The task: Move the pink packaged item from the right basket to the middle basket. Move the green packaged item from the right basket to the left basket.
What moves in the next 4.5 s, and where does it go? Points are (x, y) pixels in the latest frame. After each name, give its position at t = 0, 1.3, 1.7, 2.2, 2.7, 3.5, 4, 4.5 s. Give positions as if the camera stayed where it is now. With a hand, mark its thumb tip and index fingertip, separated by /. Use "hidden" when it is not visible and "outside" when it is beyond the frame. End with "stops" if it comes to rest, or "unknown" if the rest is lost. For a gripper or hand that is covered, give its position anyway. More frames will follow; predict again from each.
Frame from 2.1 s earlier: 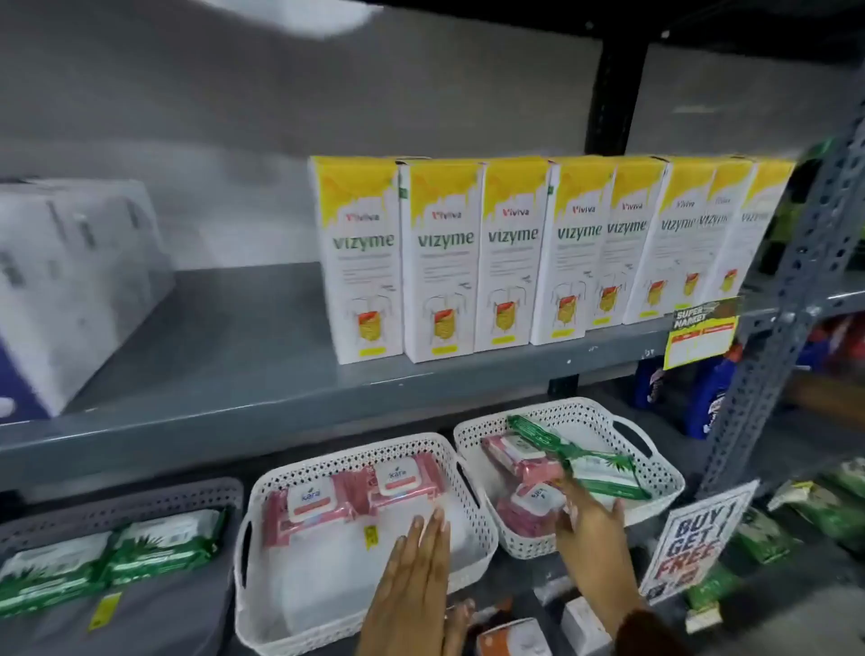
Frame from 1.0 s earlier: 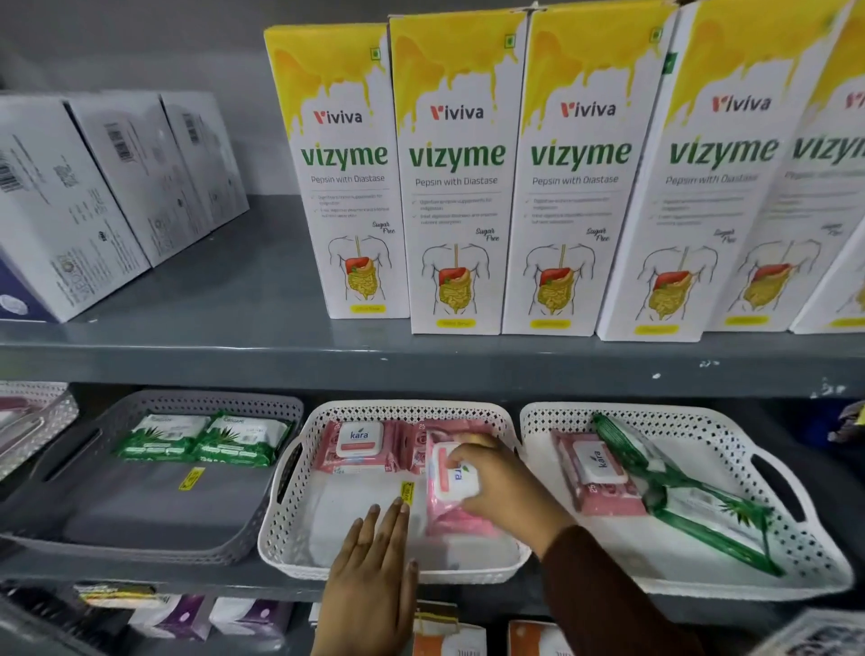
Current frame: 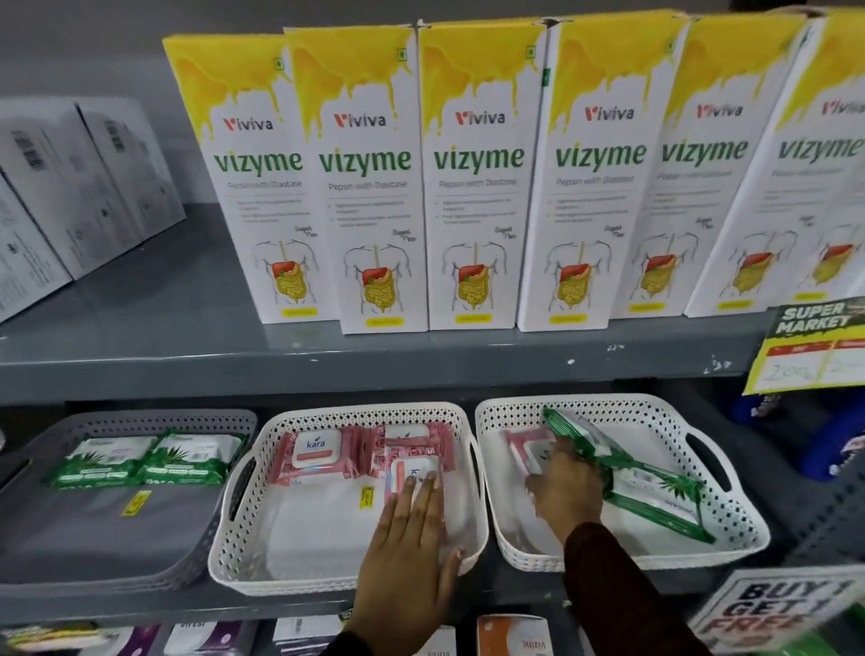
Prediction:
pink Kara wipes pack: (537, 457) (303, 498) (318, 504) stops
green and white wipes pack: (582, 436) (582, 436) (557, 442) (555, 442) (217, 476) (167, 496) stops
green and white wipes pack: (657, 496) (657, 496) (657, 496) (657, 496) (657, 496) (657, 496) (657, 496) (569, 491)
left hand: (458, 550)/(436, 491) (288, 610)/(299, 577) (414, 586)/(422, 554) (337, 581)/(341, 536) (88, 583)/(106, 573) (171, 599)/(196, 570) (447, 591)/(444, 558) (484, 584)/(480, 551)
right hand: (528, 486)/(551, 461) (316, 493)/(321, 467) (545, 467)/(566, 447) (528, 451)/(577, 458) (185, 522)/(213, 481) (220, 485)/(229, 465) (581, 491)/(598, 482) (556, 525)/(574, 480)

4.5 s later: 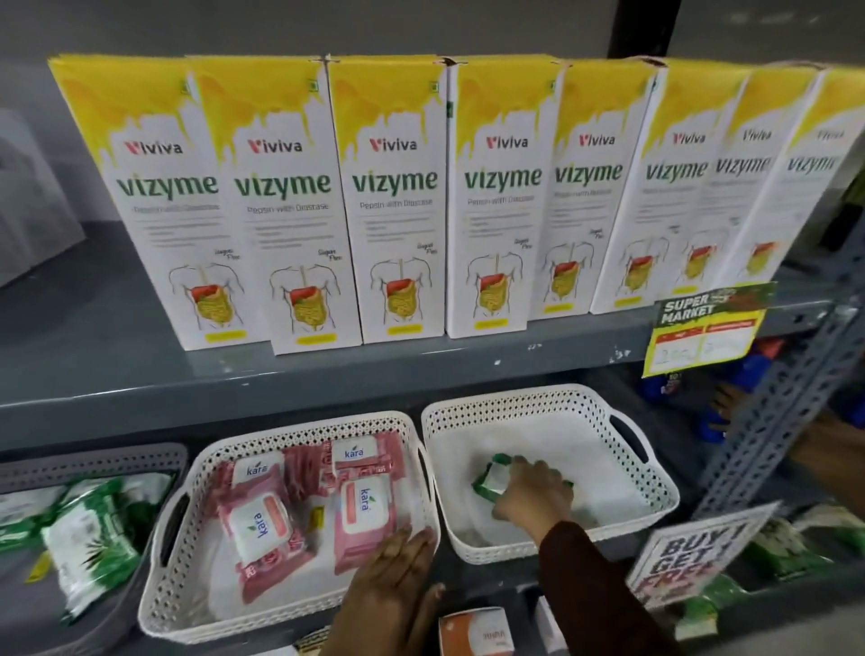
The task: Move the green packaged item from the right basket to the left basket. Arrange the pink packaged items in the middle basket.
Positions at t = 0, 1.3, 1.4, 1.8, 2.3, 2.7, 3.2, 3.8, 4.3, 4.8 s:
pink Kara wipes pack: (365, 517) (365, 517) (365, 517) (365, 517) (357, 524) (348, 524) (344, 515) (349, 515) (326, 525) (356, 512)
pink Kara wipes pack: (264, 533) (264, 533) (264, 533) (264, 533) (261, 535) (242, 536) (251, 534) (236, 562) (253, 550) (262, 534)
green and white wipes pack: (514, 483) outside stops
left hand: (439, 584)/(433, 553) outside outside (54, 612)/outside (250, 520)/(222, 496) (315, 543)/(325, 497) (249, 536)/(260, 539) (184, 506)/(214, 525) (224, 573)/(244, 528) (227, 542)/(245, 528)
right hand: (504, 516)/(517, 472) outside outside (263, 522)/(244, 504) (313, 529)/(345, 500) (338, 566)/(346, 496) (370, 520)/(341, 485) (267, 579)/(259, 535) (310, 541)/(301, 509) (373, 537)/(340, 509)

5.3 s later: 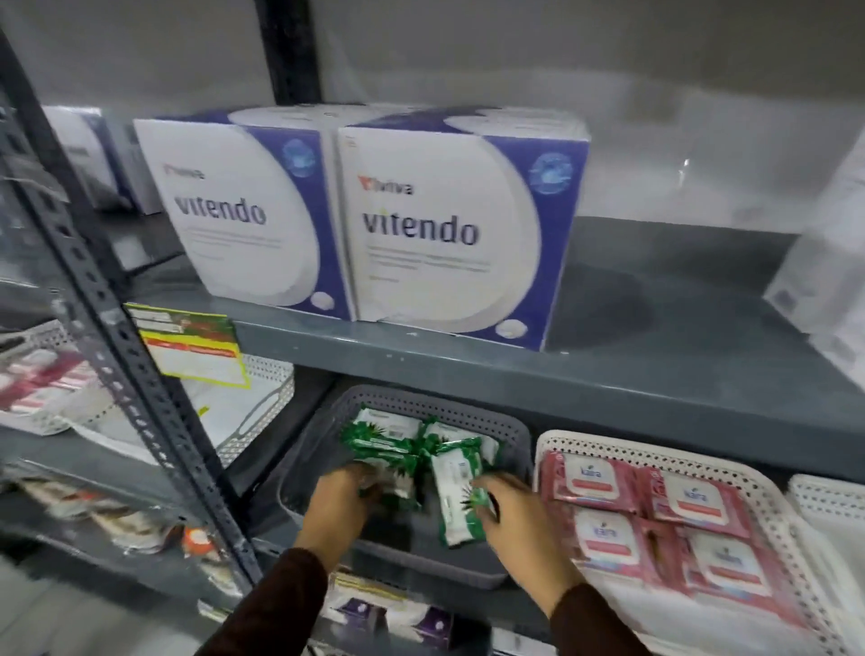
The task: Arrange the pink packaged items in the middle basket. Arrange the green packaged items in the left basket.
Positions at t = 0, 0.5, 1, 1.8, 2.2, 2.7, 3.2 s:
green and white wipes pack: (459, 492) (448, 523) (444, 523) (432, 493) stops
green and white wipes pack: (385, 479) (382, 498) (373, 481) (365, 479) (360, 474) stops
left hand: (375, 500)/(376, 485) (363, 498)/(372, 460) (373, 493)/(359, 473) (355, 486)/(382, 448) (387, 443)/(388, 401) (396, 451)/(404, 414) (599, 562)/(602, 543)
right hand: (479, 508)/(471, 478) (431, 503)/(456, 489) (447, 537)/(435, 492) (422, 506)/(425, 463) (420, 452)/(445, 422) (423, 450)/(449, 418) (687, 564)/(694, 549)

